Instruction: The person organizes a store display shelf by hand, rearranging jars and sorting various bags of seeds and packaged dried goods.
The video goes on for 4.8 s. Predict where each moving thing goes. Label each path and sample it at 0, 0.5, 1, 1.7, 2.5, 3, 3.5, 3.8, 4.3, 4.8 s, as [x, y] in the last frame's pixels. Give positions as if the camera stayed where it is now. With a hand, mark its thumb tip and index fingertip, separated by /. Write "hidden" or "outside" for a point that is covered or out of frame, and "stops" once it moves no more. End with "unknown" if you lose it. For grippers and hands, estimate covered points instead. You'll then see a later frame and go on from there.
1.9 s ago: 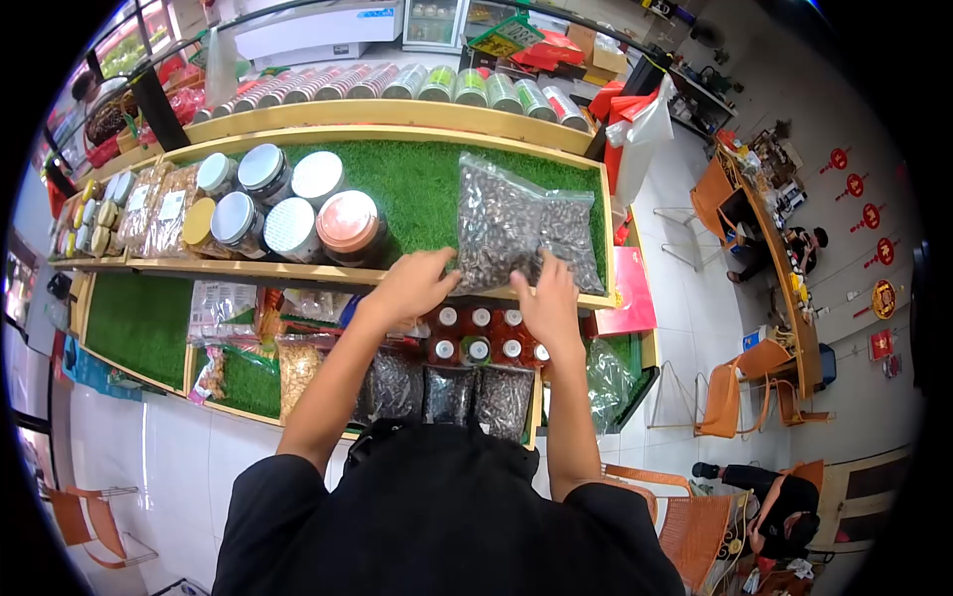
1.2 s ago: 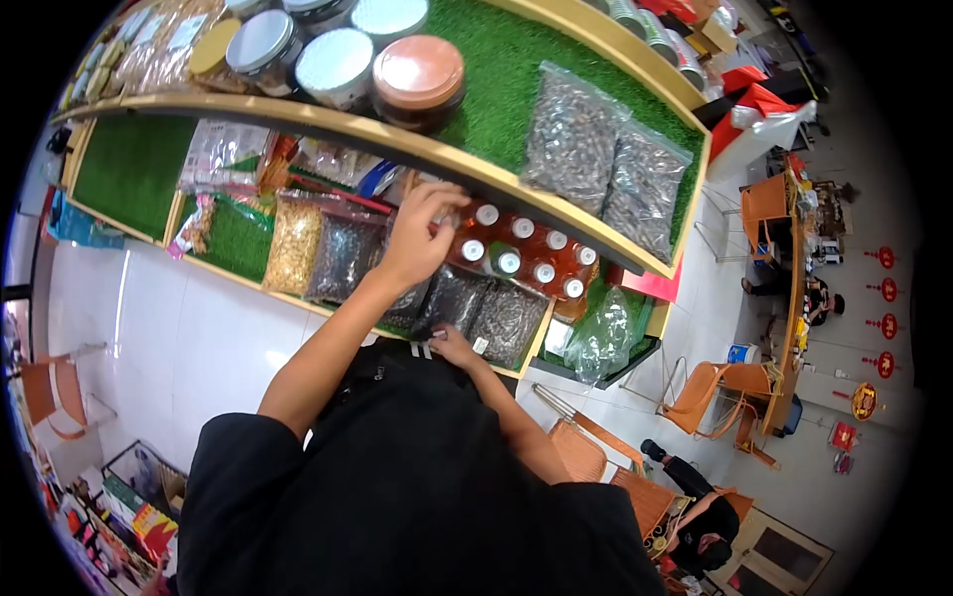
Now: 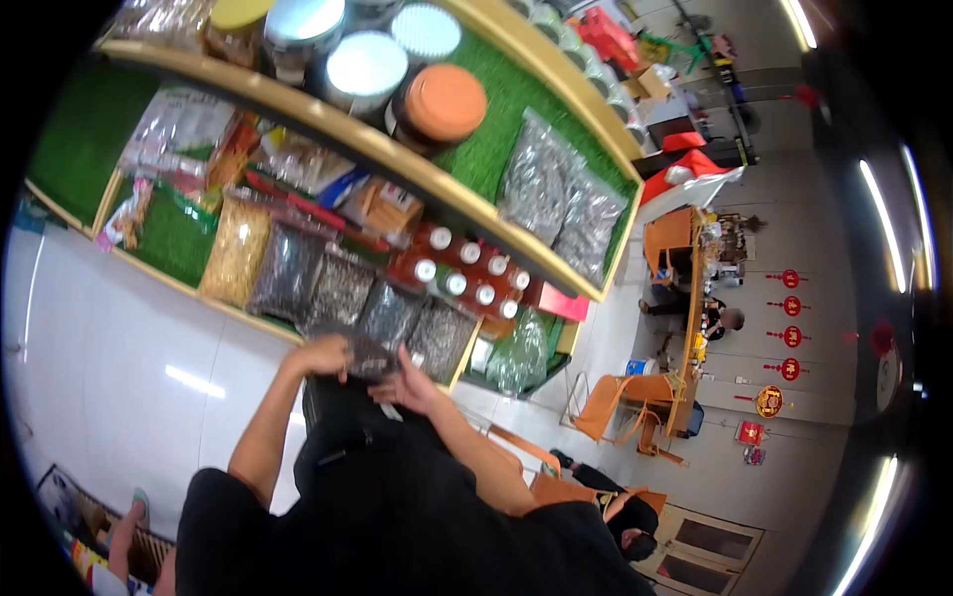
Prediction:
clear bag of black seeds: [365, 356] [446, 325] [563, 152] [520, 147] [513, 139] [508, 135] [616, 194] stops
left hand: [351, 359]/[346, 368] [433, 332]/[410, 332] [517, 189]/[525, 146] [542, 159]/[544, 120] [551, 157]/[549, 122] [544, 158]/[546, 126] [752, 302]/[770, 288] [793, 580]/[791, 581] outside/[798, 591] [675, 177]/[678, 152]
right hand: [398, 350]/[372, 364] [476, 355]/[484, 352] [516, 226]/[549, 191] [555, 157]/[572, 152] [582, 149]/[593, 141] [553, 141]/[568, 132] [562, 148]/[574, 138] stops

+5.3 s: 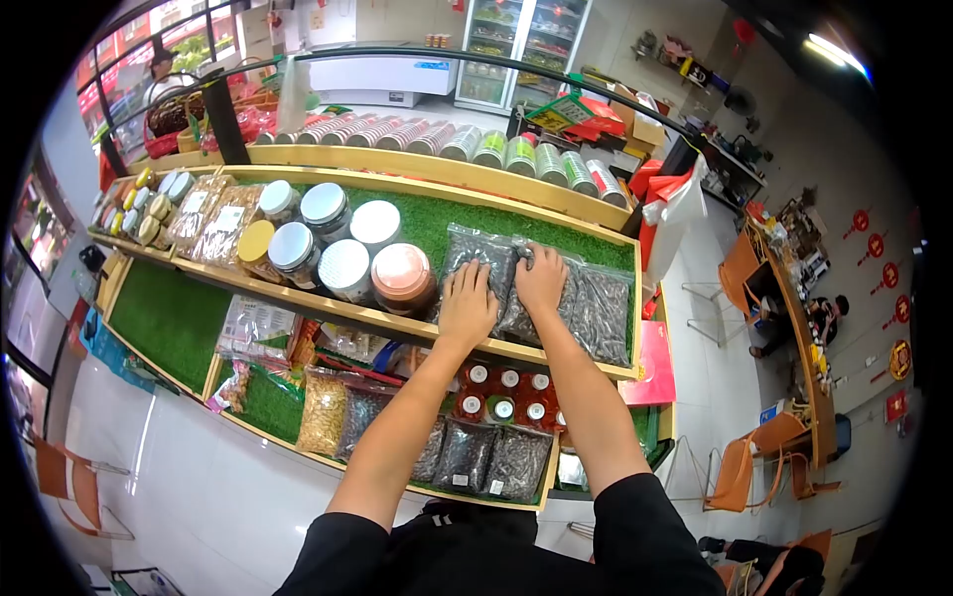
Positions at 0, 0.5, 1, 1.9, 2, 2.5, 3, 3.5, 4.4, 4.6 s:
clear bag of black seeds: [362, 419] [362, 419] [362, 419] [362, 419] [361, 422] [367, 424] [369, 428] [380, 452] [410, 476] [434, 480]
left hand: [491, 293]/[485, 266] [487, 291]/[485, 266] [478, 304]/[478, 281] [368, 455]/[347, 450] [362, 453]/[338, 448] [353, 459]/[335, 449] [381, 471]/[367, 467] [409, 482]/[400, 495] [418, 496]/[407, 505] [419, 503]/[414, 506]
right hand: [526, 259]/[532, 244] [525, 259]/[531, 245] [522, 260]/[529, 245] [488, 503]/[484, 503] [501, 495]/[497, 496] [477, 504]/[473, 507] [481, 497]/[478, 499] [444, 479]/[446, 469] [440, 472]/[447, 482] [450, 475]/[465, 479]

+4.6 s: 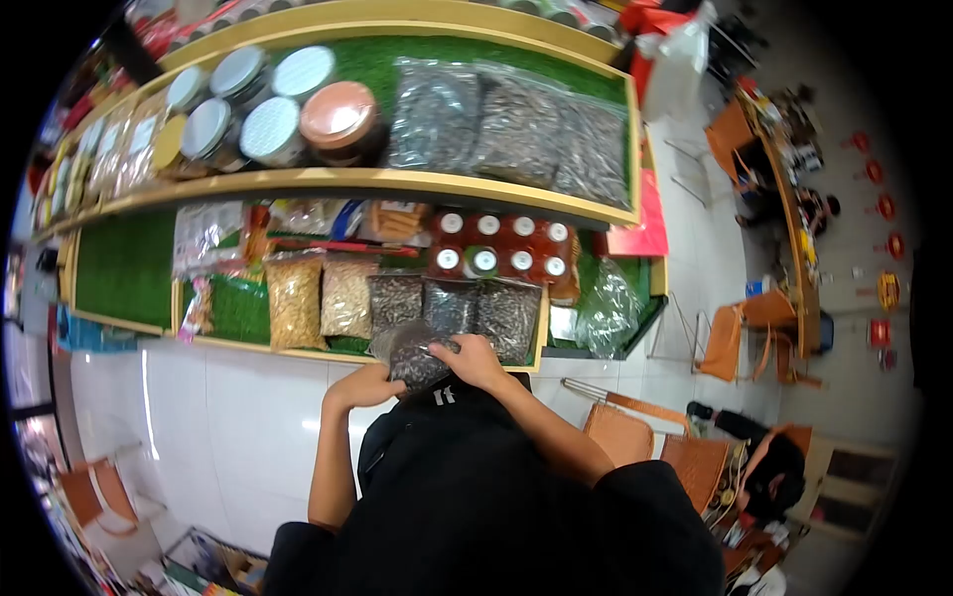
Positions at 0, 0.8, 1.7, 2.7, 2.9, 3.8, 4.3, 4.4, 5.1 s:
clear bag of black seeds: [415, 358] [634, 147] [611, 159] stops
left hand: [403, 386]/[399, 389] [594, 211]/[585, 191] [557, 367]/[552, 352] [435, 338]/[431, 332] [436, 361]/[432, 357] [464, 388]/[462, 381] [464, 363]/[461, 348] [475, 353]/[470, 349] [493, 335]/[486, 340]
right hand: [433, 348]/[451, 348] [647, 210]/[659, 206] [558, 460]/[557, 462] [527, 459]/[524, 458] [543, 446]/[538, 443] [513, 486]/[508, 485] [494, 496]/[493, 495] [482, 497]/[482, 497] [514, 487]/[509, 484]

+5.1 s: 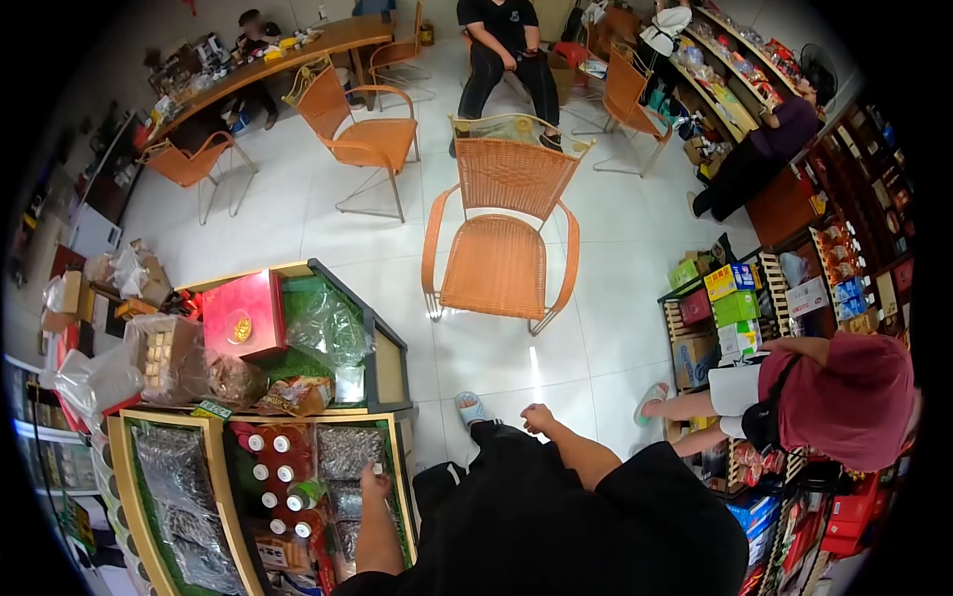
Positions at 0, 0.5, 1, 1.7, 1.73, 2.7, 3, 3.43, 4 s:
labeled clear bag of sunflower seeds: [350, 451] [352, 455] [396, 503] [394, 510] [396, 509] [324, 539] [185, 539] [177, 509] [178, 515]
left hand: [368, 459]/[374, 464] [365, 458]/[368, 464] [394, 507]/[401, 506] [371, 511]/[382, 498] [373, 512]/[382, 499] [302, 550]/[299, 539] [160, 556]/[160, 548] [163, 507]/[150, 517] [161, 502]/[145, 496]
right hand: [519, 412]/[519, 413] [465, 411]/[467, 410] [395, 487]/[402, 485] [417, 518]/[401, 499] [419, 517]/[405, 496] [349, 548]/[333, 516] [192, 554]/[159, 519] [168, 515]/[152, 498] [171, 510]/[155, 492]

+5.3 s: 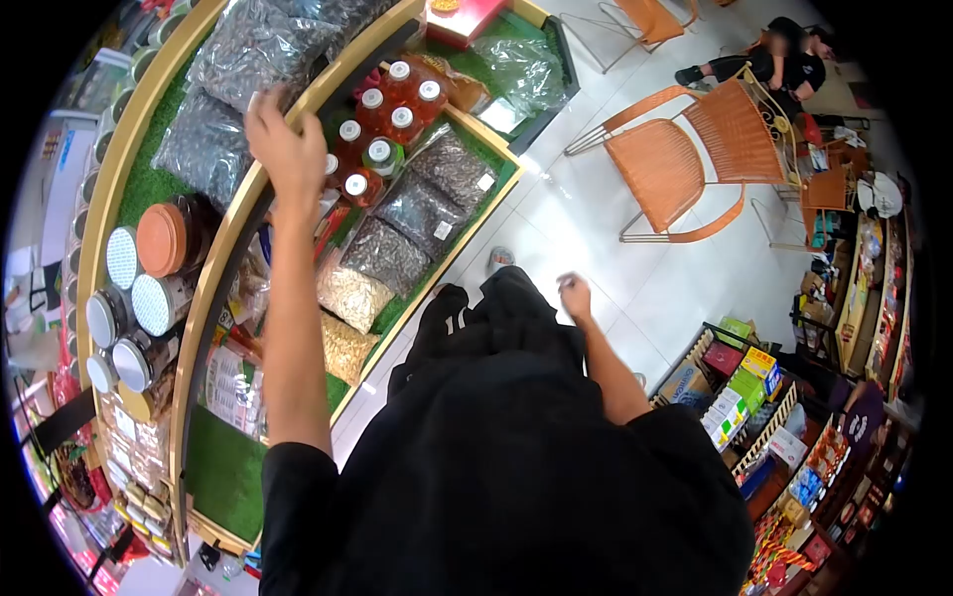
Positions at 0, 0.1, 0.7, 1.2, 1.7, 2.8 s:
labeled clear bag of sunflower seeds: [261, 52] [267, 87] stops
clear bag of dark speckled seeds: [386, 255] [386, 255] [386, 255] [386, 255] [386, 255] [401, 286]
left hand: [305, 108]/[280, 83] [336, 168]/[315, 138] [421, 358]/[420, 362] [400, 332]/[406, 333] [406, 295]/[402, 290] [388, 293]/[390, 304]
right hand: [563, 282]/[560, 279] [568, 251]/[563, 249] [547, 278]/[543, 280] [541, 255]/[538, 255] [500, 280]/[503, 281] [421, 265]/[427, 275]

